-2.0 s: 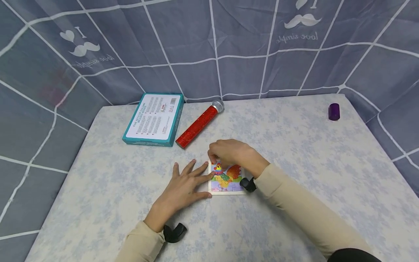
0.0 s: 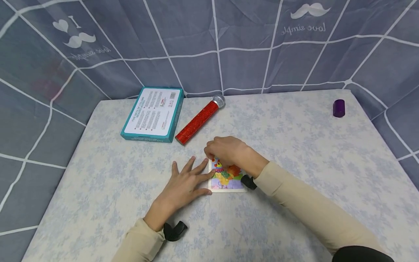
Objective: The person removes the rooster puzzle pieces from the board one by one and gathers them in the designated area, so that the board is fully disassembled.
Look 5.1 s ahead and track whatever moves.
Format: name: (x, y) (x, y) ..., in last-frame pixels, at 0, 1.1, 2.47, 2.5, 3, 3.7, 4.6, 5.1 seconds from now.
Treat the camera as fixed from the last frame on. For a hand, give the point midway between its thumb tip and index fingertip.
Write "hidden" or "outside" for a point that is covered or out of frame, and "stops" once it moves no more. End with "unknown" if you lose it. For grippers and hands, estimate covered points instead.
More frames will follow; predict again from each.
puzzle piece with sun and rooster head: (217, 164) (217, 164) (217, 163) (217, 163) (229, 157) (257, 158) stops
right hand: (218, 165) (217, 166) (214, 161) (215, 161) (226, 155) (254, 154) (256, 155) (250, 152)

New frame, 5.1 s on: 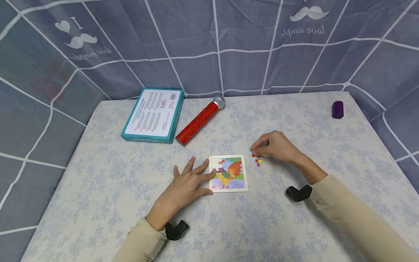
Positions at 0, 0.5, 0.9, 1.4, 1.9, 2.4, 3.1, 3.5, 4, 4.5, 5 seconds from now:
blue sky puzzle piece: (227, 162) (227, 162) (227, 162) (227, 162) (227, 162) (227, 161) (254, 160) (271, 160) stops
right hand: (250, 152) (221, 162) (220, 164) (220, 164) (224, 162) (224, 160) (252, 155) (269, 155) stops

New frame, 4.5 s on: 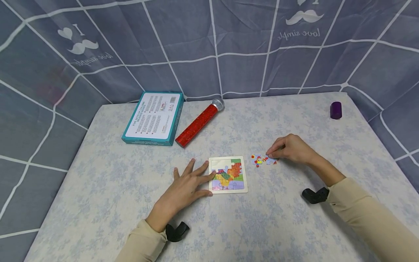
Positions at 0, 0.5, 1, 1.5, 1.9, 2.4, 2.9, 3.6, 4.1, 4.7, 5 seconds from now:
green puzzle piece with orange tail feathers: (236, 165) (236, 165) (236, 165) (236, 165) (236, 165) (237, 164) (237, 164) (239, 165) (259, 162) (281, 161) (284, 160)
right hand: (266, 155) (266, 153) (241, 159) (230, 163) (229, 161) (227, 162) (232, 164) (235, 162) (255, 157) (277, 155) (279, 156)

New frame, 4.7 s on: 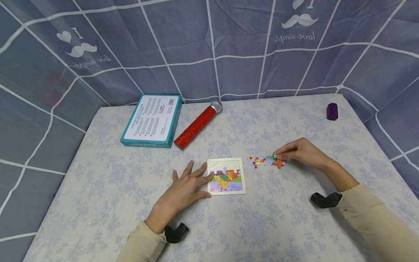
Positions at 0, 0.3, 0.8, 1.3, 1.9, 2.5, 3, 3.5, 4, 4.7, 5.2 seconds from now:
puzzle piece with purple neck feathers: (217, 175) (217, 175) (217, 175) (217, 175) (217, 175) (217, 175) (217, 175) (217, 175) (215, 175) (216, 177) (239, 175)
right hand: (275, 156) (277, 156) (277, 155) (278, 155) (263, 154) (216, 174) (217, 176) (217, 176) (217, 176) (217, 177) (238, 173)

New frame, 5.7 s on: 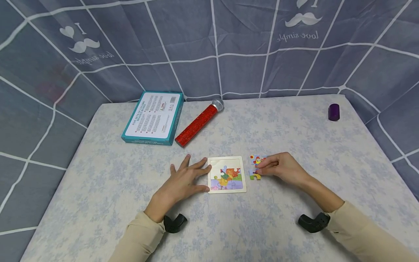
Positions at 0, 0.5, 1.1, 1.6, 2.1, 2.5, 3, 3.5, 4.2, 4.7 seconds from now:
puzzle piece with green rooster wing: (227, 174) (227, 174) (227, 174) (227, 174) (227, 174) (227, 174) (227, 174) (227, 174) (234, 174) (262, 172)
right hand: (255, 171) (259, 172) (259, 173) (256, 169) (229, 170) (228, 173) (228, 173) (229, 173) (236, 172) (263, 170)

